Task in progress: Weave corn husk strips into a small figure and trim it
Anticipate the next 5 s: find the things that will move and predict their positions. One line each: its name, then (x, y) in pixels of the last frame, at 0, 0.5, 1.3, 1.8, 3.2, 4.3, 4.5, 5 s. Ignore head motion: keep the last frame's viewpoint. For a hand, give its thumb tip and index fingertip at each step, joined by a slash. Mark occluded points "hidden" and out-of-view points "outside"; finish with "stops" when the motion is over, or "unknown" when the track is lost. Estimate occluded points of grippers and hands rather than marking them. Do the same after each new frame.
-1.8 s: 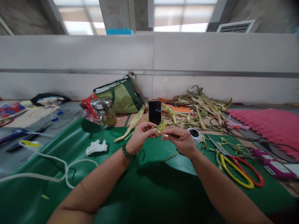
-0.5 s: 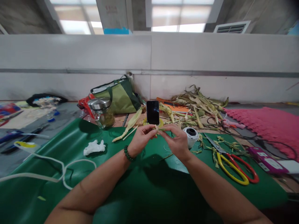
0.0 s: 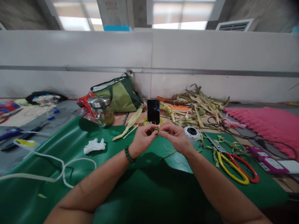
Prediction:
small woven corn husk figure: (157, 130) (159, 131) (160, 131) (160, 131) (161, 129) (162, 134) stops
left hand: (161, 132)/(160, 130) (162, 134)/(157, 133) (163, 135)/(159, 134) (165, 135)/(159, 133) (162, 134)/(160, 136) (165, 131)/(159, 137) (163, 130)/(158, 135) (165, 133)/(164, 134)
right hand: (158, 131)/(159, 134) (162, 133)/(163, 135) (161, 131)/(163, 131) (161, 134)/(163, 131) (161, 131)/(160, 127) (160, 135)/(165, 134) stops

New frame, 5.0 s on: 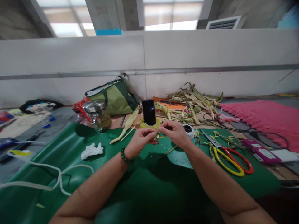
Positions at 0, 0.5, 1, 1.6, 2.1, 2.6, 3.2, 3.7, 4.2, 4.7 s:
small woven corn husk figure: (157, 132) (159, 134) (156, 129) (155, 130) (156, 133) (155, 133) (151, 131) (153, 134) (152, 137) (151, 133)
left hand: (160, 132)/(160, 133) (162, 139)/(159, 138) (158, 134)/(156, 132) (154, 131)/(152, 134) (154, 133)/(153, 138) (152, 133)/(150, 138) (154, 128)/(152, 135) (158, 136)/(153, 138) (159, 140)/(153, 142) (153, 129)/(155, 135)
right hand: (156, 128)/(160, 132) (160, 124)/(165, 129) (157, 132)/(164, 141) (152, 135)/(156, 132) (154, 137)/(156, 134) (155, 136)/(158, 134) (153, 137)/(159, 132) (154, 138)/(161, 134) (153, 142)/(160, 150) (154, 137)/(158, 145)

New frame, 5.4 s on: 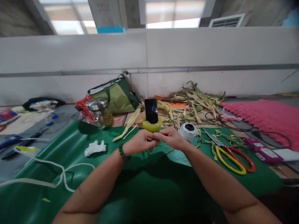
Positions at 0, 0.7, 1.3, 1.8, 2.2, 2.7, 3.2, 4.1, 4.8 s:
small woven corn husk figure: (153, 138) (156, 124) (156, 133) (158, 133) (154, 128) (158, 131) (156, 128) (154, 129) (156, 138)
left hand: (159, 143)/(159, 147) (159, 128)/(159, 125) (165, 137)/(162, 141) (158, 135)/(160, 137) (152, 133)/(155, 132) (157, 132)/(158, 134) (156, 128)/(154, 135) (157, 133)/(159, 130) (154, 141)/(153, 144)
right hand: (153, 135)/(166, 142) (162, 121)/(160, 132) (157, 130)/(167, 139) (161, 123)/(166, 133) (158, 131)/(158, 124) (159, 132)/(160, 131) (161, 131)/(158, 125) (157, 130)/(157, 134) (157, 141)/(165, 145)

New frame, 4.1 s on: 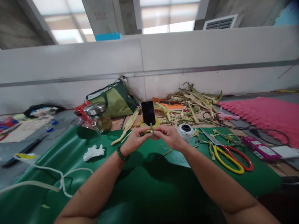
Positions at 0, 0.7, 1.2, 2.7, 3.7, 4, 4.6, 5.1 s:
small woven corn husk figure: (151, 131) (152, 140) (149, 135) (151, 139) (151, 132) (149, 131) (151, 143) (147, 143)
left hand: (154, 135)/(155, 132) (151, 143)/(150, 146) (147, 134)/(150, 132) (159, 142)/(152, 145) (151, 138)/(155, 133) (149, 135)/(154, 140) (153, 150)/(151, 152) (144, 134)/(149, 148)
right hand: (153, 132)/(153, 136) (154, 143)/(162, 147) (155, 136)/(161, 142) (150, 139)/(164, 145) (156, 127)/(157, 141) (156, 130)/(153, 131) (153, 151)/(160, 155) (151, 145)/(159, 150)

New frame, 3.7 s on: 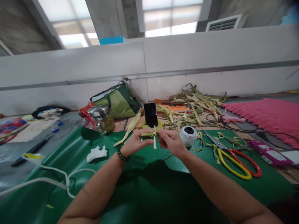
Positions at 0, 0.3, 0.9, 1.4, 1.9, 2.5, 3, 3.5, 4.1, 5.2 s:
small woven corn husk figure: (154, 134) (152, 133) (153, 145) (149, 145) (153, 156) (154, 141) (151, 135) (152, 134) (151, 130) (153, 130)
left hand: (153, 141)/(157, 136) (152, 138)/(156, 142) (156, 153)/(154, 154) (146, 137)/(151, 150) (157, 156)/(154, 161) (154, 135)/(156, 150) (153, 135)/(155, 138) (155, 138)/(153, 135) (152, 133)/(151, 129) (154, 132)/(156, 133)
right hand: (158, 129)/(159, 143) (159, 132)/(156, 133) (155, 153)/(162, 158) (153, 148)/(161, 153) (150, 145)/(163, 154) (157, 129)/(160, 142) (155, 132)/(155, 134) (155, 132)/(155, 133) (154, 134)/(154, 133) (157, 128)/(156, 135)

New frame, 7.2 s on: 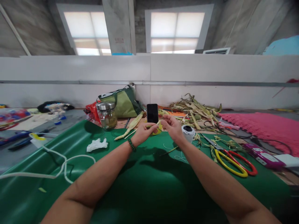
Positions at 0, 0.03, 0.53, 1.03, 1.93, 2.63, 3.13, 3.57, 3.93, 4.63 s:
small woven corn husk figure: (156, 126) (156, 126) (157, 130) (159, 136) (157, 129) (158, 130) (157, 129) (160, 133) (160, 134) (158, 130)
left hand: (160, 126)/(160, 129) (160, 126)/(160, 129) (163, 135)/(161, 136) (158, 146)/(160, 145) (159, 131)/(159, 133) (161, 137)/(162, 137) (163, 131)/(158, 136) (164, 137)/(165, 142) (167, 142)/(165, 146) (162, 129)/(159, 134)
right hand: (159, 120)/(160, 119) (158, 121)/(159, 121) (159, 122)/(161, 128) (164, 117)/(165, 123) (159, 121)/(159, 128) (156, 124)/(162, 130) (155, 135)/(157, 127) (161, 120)/(165, 124) (163, 118)/(167, 123) (160, 122)/(163, 126)

